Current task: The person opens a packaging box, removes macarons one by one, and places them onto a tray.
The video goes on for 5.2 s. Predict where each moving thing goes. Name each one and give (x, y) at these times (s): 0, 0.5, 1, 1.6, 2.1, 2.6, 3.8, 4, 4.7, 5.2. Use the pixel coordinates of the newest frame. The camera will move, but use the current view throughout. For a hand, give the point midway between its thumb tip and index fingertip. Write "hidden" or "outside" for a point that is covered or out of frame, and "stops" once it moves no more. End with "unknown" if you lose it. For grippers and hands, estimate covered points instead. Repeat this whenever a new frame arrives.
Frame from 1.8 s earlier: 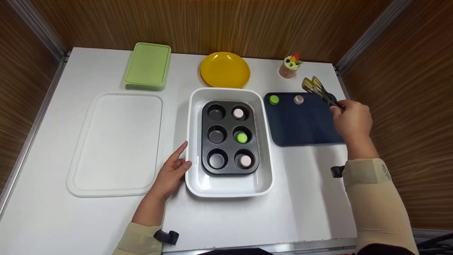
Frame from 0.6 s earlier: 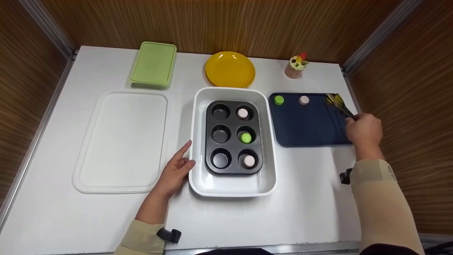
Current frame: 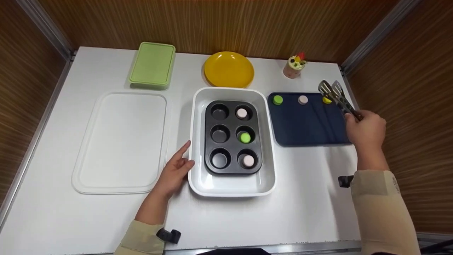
metal tongs: (341, 101) (318, 109) (287, 141) (274, 163) (270, 168) (269, 167) (300, 143) (304, 142) stops
pink macaron: (248, 161) (248, 161) (248, 161) (248, 161) (248, 161) (249, 160) (278, 131) (283, 130) (285, 135) (284, 135)
right hand: (355, 111) (336, 120) (306, 151) (295, 171) (291, 175) (289, 176) (318, 153) (322, 152) stops

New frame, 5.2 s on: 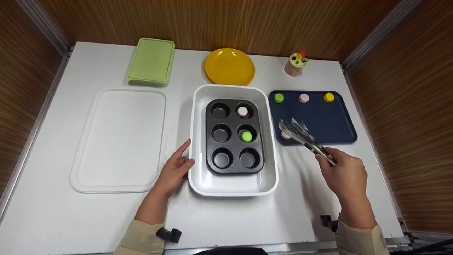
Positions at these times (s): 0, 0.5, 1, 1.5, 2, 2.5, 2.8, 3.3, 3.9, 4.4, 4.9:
metal tongs: (308, 142) (285, 137) (268, 142) (264, 142) (264, 142) (267, 142) (273, 138) (303, 133) (332, 141) stops
green macaron: (246, 136) (246, 136) (246, 136) (247, 134) (247, 134) (247, 132) (251, 125) (282, 114) (315, 126) (315, 132) (313, 134)
right hand: (325, 151) (303, 148) (284, 150) (280, 152) (280, 152) (285, 151) (291, 149) (320, 145) (347, 152) stops

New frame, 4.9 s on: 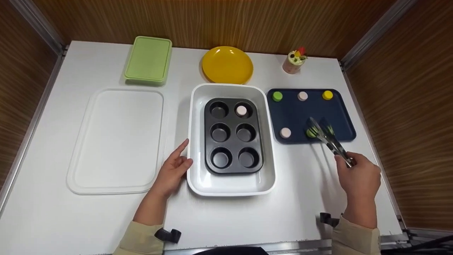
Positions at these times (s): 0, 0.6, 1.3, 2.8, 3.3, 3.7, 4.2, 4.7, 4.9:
metal tongs: (332, 142) (298, 124) (262, 118) (264, 117) (284, 115) (307, 118) (348, 122) (360, 133) (359, 137)
pink macaron: (241, 110) (241, 110) (241, 110) (246, 107) (265, 103) (288, 101) (329, 103) (347, 119) (345, 124)
right hand: (347, 153) (314, 135) (281, 128) (282, 127) (302, 127) (326, 129) (364, 134) (377, 146) (375, 149)

